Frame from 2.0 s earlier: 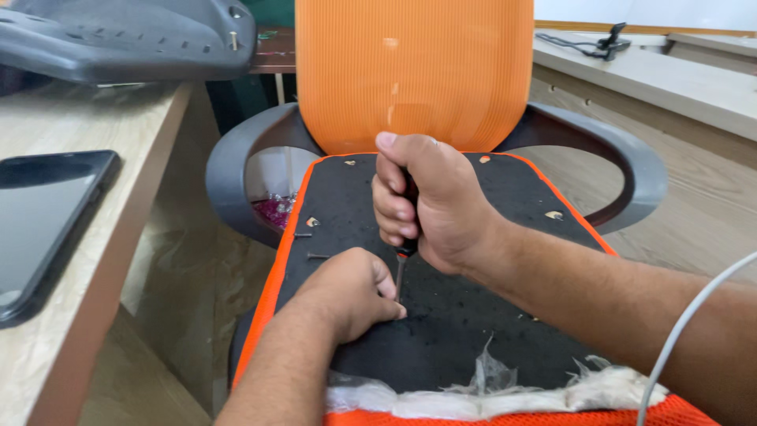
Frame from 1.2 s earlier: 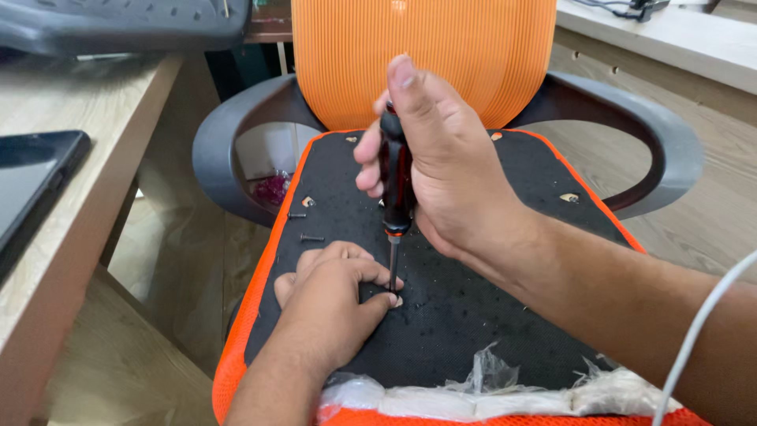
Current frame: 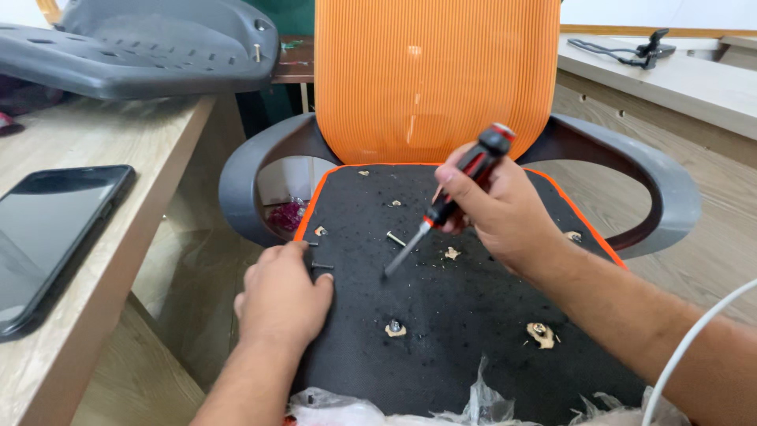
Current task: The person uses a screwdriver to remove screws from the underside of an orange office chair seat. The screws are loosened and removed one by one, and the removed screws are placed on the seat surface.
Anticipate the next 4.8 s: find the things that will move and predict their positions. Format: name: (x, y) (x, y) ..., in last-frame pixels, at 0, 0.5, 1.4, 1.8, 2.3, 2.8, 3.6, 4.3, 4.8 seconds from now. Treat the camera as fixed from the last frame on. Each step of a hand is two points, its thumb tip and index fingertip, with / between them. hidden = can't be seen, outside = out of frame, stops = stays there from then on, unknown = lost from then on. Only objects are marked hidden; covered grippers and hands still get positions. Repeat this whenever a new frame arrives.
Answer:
red and black screwdriver: (446, 204) (465, 203) (500, 207) (491, 209) (487, 210) (491, 206) (617, 190) (604, 198) (600, 211)
short black screw: (312, 244) hidden hidden hidden hidden hidden hidden hidden (327, 266)
left hand: (326, 279)/(301, 248) (323, 266)/(306, 230) (346, 248)/(328, 225) (346, 250)/(329, 227) (349, 250)/(331, 226) (346, 251)/(329, 230) (338, 247)/(337, 240) (329, 262)/(309, 254) (319, 272)/(330, 259)
right hand: (445, 173)/(444, 183) (486, 179)/(478, 184) (531, 178)/(518, 190) (519, 177)/(509, 190) (511, 179)/(501, 192) (518, 174)/(508, 189) (651, 128)/(635, 150) (647, 137)/(613, 154) (655, 150)/(620, 171)

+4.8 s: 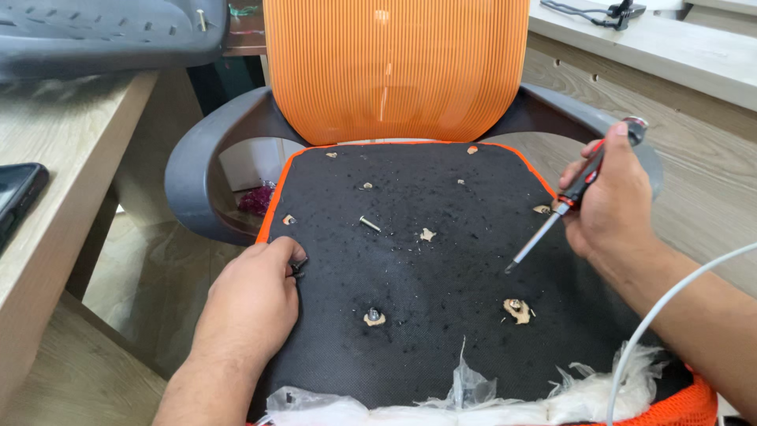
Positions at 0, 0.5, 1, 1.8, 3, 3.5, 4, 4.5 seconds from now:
red and black screwdriver: (574, 193) (593, 196) (588, 206) (595, 222) (600, 208) (578, 212) (566, 208) (547, 210)
short black screw: (296, 267) (297, 241) stops
left hand: (287, 275)/(299, 259) (309, 278)/(321, 260) (422, 261)/(421, 243) (525, 318)/(523, 303) (523, 313)/(516, 301) (525, 313)/(514, 299) (526, 317)/(510, 303) (517, 316)/(507, 306)
right hand: (627, 128)/(593, 151) (636, 134)/(603, 153) (637, 140)/(596, 159) (632, 166)/(605, 179) (648, 151)/(609, 159) (606, 163)/(582, 160) (620, 149)/(563, 157) (602, 128)/(541, 157)

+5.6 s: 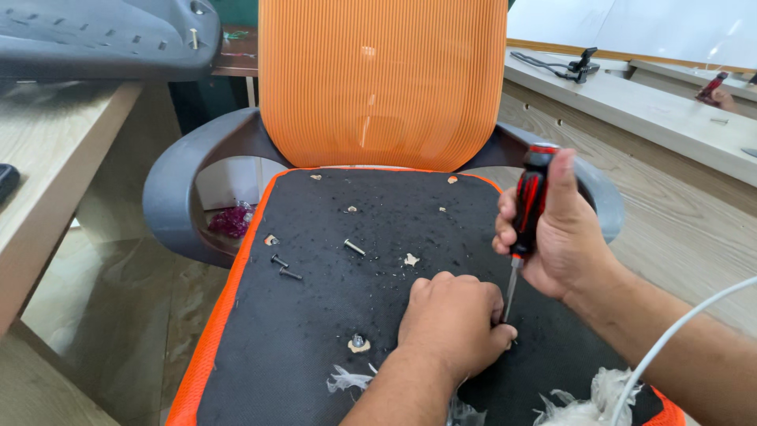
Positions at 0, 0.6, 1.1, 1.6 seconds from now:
left hand: (511, 342)/(492, 328) (511, 341)/(490, 330) (504, 341)/(491, 329) (496, 338)/(494, 327)
right hand: (578, 155)/(521, 185) (563, 148)/(504, 195) (603, 153)/(519, 186) (596, 160)/(524, 192)

